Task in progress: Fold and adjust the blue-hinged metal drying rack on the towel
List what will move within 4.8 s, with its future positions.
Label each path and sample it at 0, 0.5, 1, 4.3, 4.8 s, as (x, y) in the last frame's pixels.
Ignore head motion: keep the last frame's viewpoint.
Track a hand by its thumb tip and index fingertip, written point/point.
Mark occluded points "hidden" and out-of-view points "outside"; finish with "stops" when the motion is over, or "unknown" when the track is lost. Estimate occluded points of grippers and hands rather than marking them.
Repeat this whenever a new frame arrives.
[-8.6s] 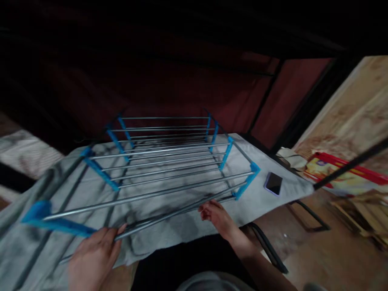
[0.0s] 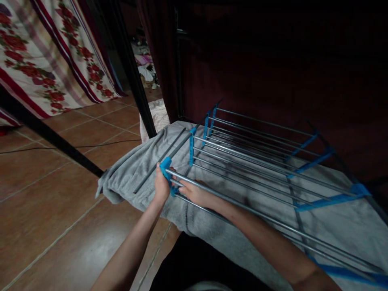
metal drying rack with blue hinges: hidden (255, 174) (255, 176) (262, 153) (254, 161)

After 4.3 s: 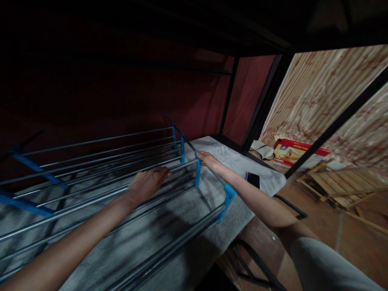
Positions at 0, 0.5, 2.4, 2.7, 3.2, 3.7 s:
metal drying rack with blue hinges: (118, 186) (113, 205) (114, 210) (104, 226) (109, 240) (91, 250)
loose metal rod: hidden hidden (123, 273) outside outside outside
left hand: (169, 174)/(167, 175) (168, 247)/(173, 229) (159, 250)/(171, 238) (170, 258)/(176, 241) outside unknown
right hand: (193, 153)/(195, 159) (220, 182)/(216, 186) (237, 196)/(222, 198) (239, 199)/(224, 194) (165, 284)/(146, 280) (150, 279)/(137, 268)

